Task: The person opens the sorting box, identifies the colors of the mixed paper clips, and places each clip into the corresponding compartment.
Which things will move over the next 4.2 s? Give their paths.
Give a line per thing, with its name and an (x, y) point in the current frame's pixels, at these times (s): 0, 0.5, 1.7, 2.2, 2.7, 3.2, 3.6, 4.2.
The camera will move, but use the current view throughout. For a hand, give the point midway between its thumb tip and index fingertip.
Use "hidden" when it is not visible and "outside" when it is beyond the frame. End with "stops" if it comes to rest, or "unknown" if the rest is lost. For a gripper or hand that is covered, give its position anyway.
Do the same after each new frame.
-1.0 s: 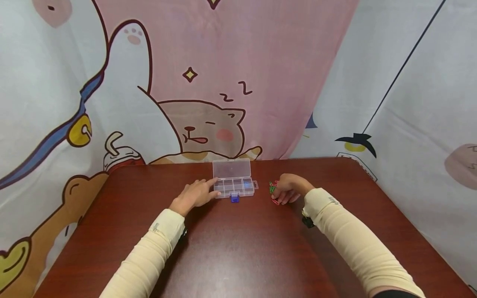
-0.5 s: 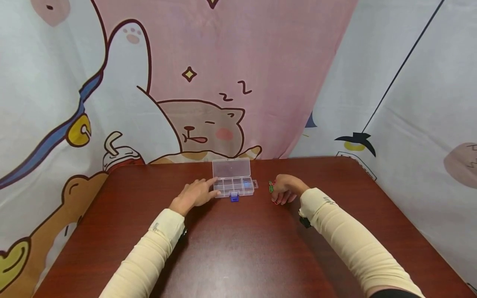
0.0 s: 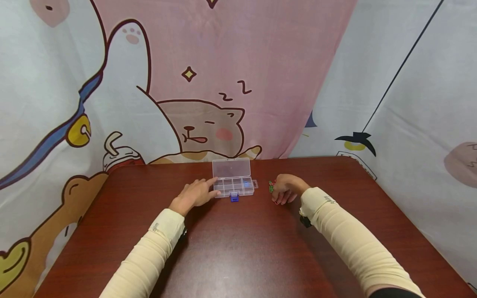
right hand: (280, 200) (280, 199) (254, 184) (254, 185) (258, 181) (277, 178) (286, 182) (288, 187)

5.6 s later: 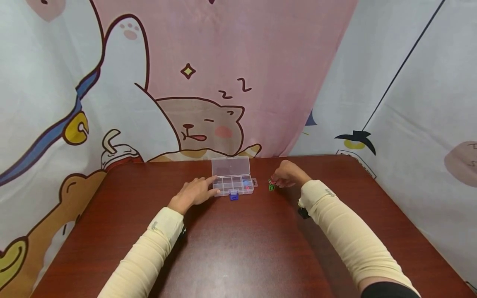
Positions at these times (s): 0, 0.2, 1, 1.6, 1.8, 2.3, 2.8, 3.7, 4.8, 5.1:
right hand: (281, 181) (271, 181) (257, 184) (260, 182) (263, 180) (278, 177) (290, 179) (285, 182) (261, 183) (259, 184)

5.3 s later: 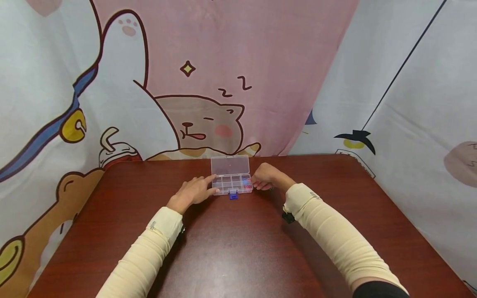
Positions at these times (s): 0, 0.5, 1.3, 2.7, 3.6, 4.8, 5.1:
right hand: (256, 183) (253, 184) (254, 180) (280, 182) (280, 183) (257, 182) (256, 183)

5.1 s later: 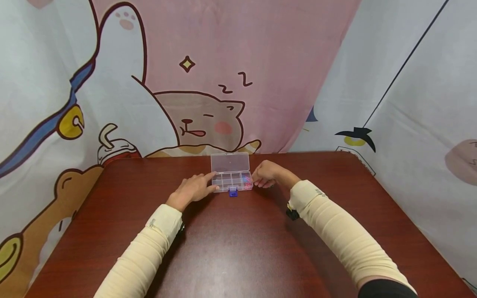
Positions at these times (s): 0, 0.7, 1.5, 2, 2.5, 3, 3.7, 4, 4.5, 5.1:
right hand: (256, 181) (256, 182) (268, 172) (282, 179) (281, 182) stops

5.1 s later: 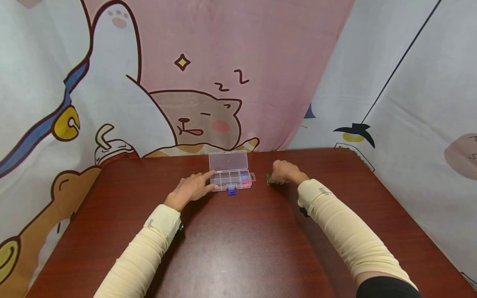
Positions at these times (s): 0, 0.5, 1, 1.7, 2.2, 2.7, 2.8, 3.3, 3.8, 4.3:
right hand: (279, 182) (280, 180) (281, 180) (282, 180) (273, 176) (252, 170) (248, 172) (243, 173) (254, 166) (276, 172)

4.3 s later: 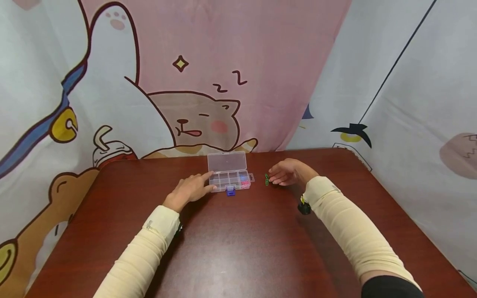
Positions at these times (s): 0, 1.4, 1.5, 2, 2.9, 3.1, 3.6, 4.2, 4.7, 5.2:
right hand: (274, 172) (272, 184) (272, 184) (269, 182) (244, 176) (245, 176) (249, 174) (261, 168) (275, 169) (274, 176)

